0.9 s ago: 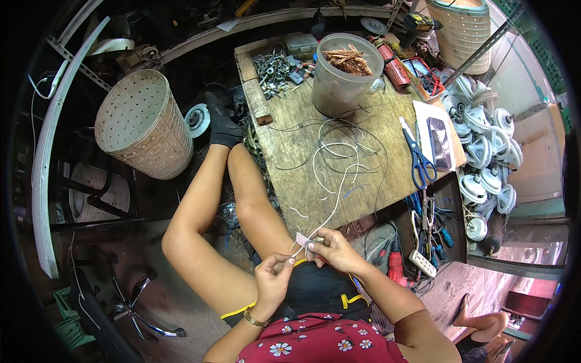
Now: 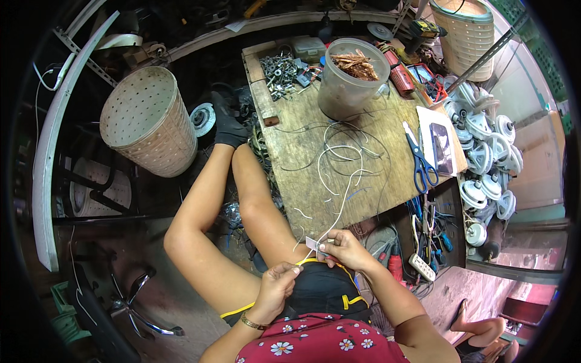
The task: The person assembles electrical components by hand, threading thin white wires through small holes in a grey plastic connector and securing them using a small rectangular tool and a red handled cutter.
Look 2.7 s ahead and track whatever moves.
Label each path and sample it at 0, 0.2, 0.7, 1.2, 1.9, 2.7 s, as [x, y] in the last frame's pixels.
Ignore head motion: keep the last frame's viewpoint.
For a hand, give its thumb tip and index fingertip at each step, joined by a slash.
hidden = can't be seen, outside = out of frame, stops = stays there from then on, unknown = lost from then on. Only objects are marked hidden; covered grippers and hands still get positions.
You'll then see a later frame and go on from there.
long white wire: [352, 174] [353, 175] [360, 167] [361, 166] [360, 162] [328, 162]
red-handled knife: [327, 251] [327, 248] [333, 246] [334, 241] [402, 175] [402, 175]
left hand: [298, 269]/[301, 270] [302, 269]/[307, 270] [299, 269]/[305, 270] [302, 268]/[308, 270] [281, 238]/[280, 237] [302, 243]/[301, 241]
right hand: [319, 246]/[316, 246] [319, 245]/[315, 244] [325, 241]/[323, 241] [327, 236]/[326, 236] [310, 205]/[309, 192] [352, 144]/[349, 155]

